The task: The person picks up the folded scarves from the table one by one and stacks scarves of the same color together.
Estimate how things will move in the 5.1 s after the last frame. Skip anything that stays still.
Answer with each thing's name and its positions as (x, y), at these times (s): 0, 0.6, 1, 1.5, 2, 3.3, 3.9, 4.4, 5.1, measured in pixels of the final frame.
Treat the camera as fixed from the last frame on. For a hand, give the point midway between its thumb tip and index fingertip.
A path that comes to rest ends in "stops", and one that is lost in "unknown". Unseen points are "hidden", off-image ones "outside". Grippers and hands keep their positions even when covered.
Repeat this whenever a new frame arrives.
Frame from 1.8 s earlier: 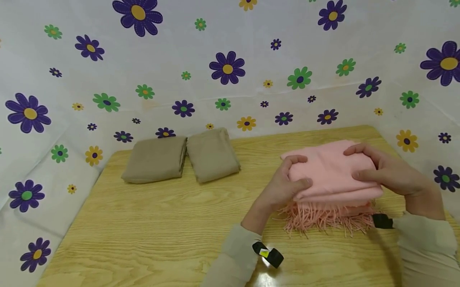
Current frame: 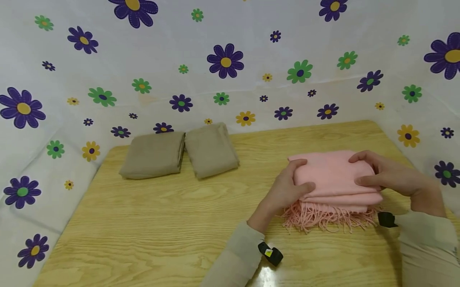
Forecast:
left hand: (299, 170) (295, 170) (295, 170) (294, 170) (294, 170) (280, 169) (256, 166) (237, 161) (210, 157)
right hand: (337, 169) (336, 170) (334, 170) (333, 170) (333, 170) (332, 162) (304, 157) (281, 158) (253, 158)

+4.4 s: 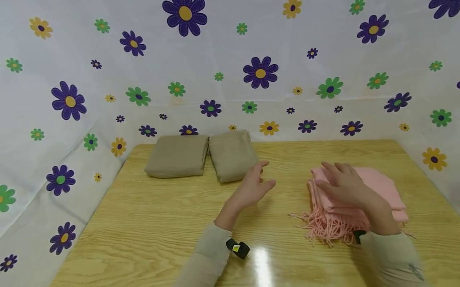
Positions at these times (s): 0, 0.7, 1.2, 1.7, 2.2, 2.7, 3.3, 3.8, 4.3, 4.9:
left hand: (262, 169) (234, 162) (219, 158) (217, 158) (222, 155) (227, 154) (224, 153) (225, 154) (225, 156) (224, 158)
right hand: (306, 170) (278, 167) (260, 159) (239, 151) (236, 151) (233, 153) (232, 152) (232, 153) (233, 155) (233, 157)

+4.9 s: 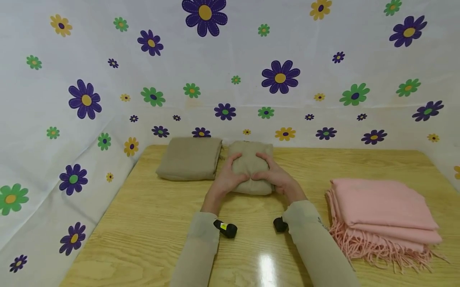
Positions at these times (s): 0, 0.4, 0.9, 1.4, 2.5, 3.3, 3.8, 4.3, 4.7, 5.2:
folded beige scarf: (251, 167) (251, 170) (251, 173) (251, 176) (252, 179) (254, 180) (254, 178) (256, 173) (257, 170) (260, 171)
right hand: (246, 162) (246, 165) (246, 169) (246, 171) (248, 173) (251, 173) (253, 169) (258, 163) (259, 161) (265, 162)

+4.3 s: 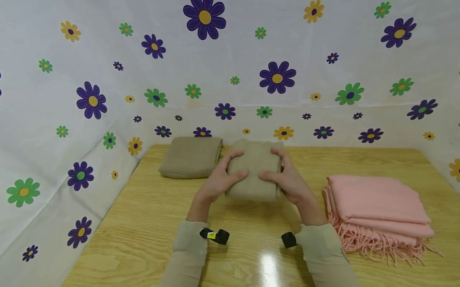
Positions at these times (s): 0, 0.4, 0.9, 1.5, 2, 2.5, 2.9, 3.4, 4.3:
folded beige scarf: (254, 170) (255, 167) (258, 168) (262, 165) (267, 173) (273, 177) (276, 180) (278, 185) (287, 195)
left hand: (237, 160) (237, 158) (240, 159) (241, 158) (246, 163) (251, 163) (254, 165) (257, 170) (267, 179)
right hand: (257, 160) (257, 158) (263, 159) (266, 160) (270, 167) (276, 169) (280, 171) (280, 175) (287, 184)

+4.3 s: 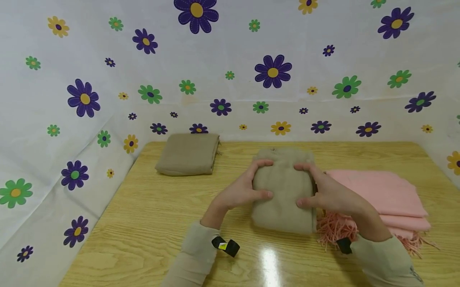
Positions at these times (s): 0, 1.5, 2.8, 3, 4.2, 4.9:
folded beige scarf: (284, 191) (287, 202) stops
left hand: (263, 175) (266, 185) (265, 184) (265, 184) (263, 187) (261, 186)
right hand: (283, 180) (285, 192) stops

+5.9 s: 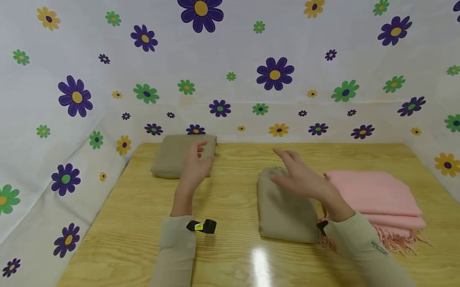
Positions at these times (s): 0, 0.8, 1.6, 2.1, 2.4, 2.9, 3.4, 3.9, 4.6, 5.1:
folded beige scarf: (183, 156) (183, 156) (189, 156) (189, 157) (190, 157) (192, 157) (194, 158) (197, 159) (199, 161) (200, 162)
left hand: (205, 148) (171, 149) (171, 151) (173, 150) (175, 150) (176, 152) (177, 153) (180, 154) (182, 156) (183, 157)
right hand: (263, 161) (223, 151) (194, 152) (193, 154) (195, 156) (197, 158) (198, 158) (201, 160) (203, 162) (204, 163)

